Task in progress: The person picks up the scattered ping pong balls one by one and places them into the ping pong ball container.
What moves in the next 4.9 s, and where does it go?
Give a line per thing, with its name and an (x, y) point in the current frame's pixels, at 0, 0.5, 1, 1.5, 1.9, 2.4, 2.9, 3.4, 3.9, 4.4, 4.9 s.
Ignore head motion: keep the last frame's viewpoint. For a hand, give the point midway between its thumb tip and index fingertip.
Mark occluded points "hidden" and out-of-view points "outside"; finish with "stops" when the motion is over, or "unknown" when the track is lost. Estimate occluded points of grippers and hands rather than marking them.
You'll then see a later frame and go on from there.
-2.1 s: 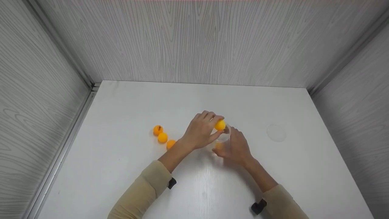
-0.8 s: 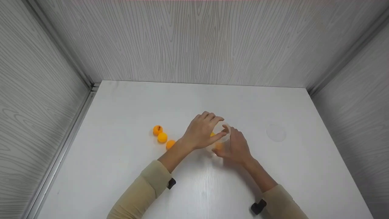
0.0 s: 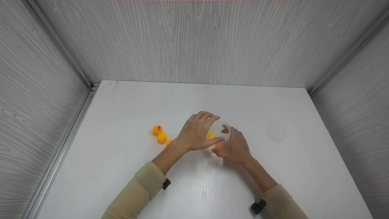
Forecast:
left hand: (219, 125) (209, 124) (200, 127) (190, 130) (184, 134) (178, 139) (174, 142) (172, 142) stops

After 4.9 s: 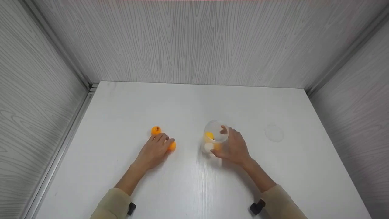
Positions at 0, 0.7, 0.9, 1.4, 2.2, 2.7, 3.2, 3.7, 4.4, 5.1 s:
orange ping pong ball: (171, 146) (172, 146) (173, 145) (177, 142) (185, 135) (192, 131) (197, 130) (203, 128) (210, 128) (216, 128)
left hand: (169, 143) (170, 143) (171, 142) (174, 140) (182, 132) (190, 129) (195, 128) (201, 127) (209, 126) (215, 126)

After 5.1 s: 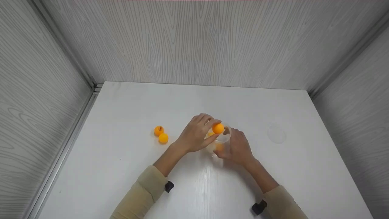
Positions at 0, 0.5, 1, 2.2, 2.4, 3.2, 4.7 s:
orange ping pong ball: (218, 128) (220, 128) (221, 127) (220, 145) stops
left hand: (217, 126) (219, 125) (220, 125) (219, 125) (217, 125) (203, 126) (171, 126)

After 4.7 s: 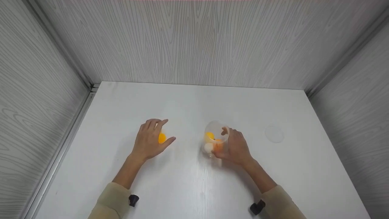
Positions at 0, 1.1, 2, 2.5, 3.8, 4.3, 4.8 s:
left hand: (169, 126) (160, 133) (162, 137) (162, 137) (161, 140) (162, 139) (167, 138)

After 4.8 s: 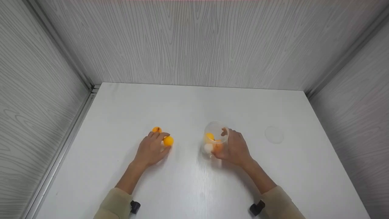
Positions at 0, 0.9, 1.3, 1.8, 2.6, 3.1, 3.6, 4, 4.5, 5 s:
yellow-orange ping pong ball: (168, 141) (179, 136) (184, 134) (191, 132) (202, 129) (210, 128) (215, 127) (218, 128) (220, 128) (218, 135)
left hand: (167, 138) (178, 134) (182, 131) (190, 130) (201, 127) (208, 125) (214, 125) (216, 125) stops

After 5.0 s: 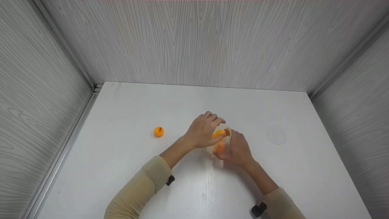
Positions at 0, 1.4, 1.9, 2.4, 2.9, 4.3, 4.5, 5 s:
left hand: (221, 126) (212, 121) (202, 116) (189, 116) (179, 117) (161, 125) (161, 126) (159, 129)

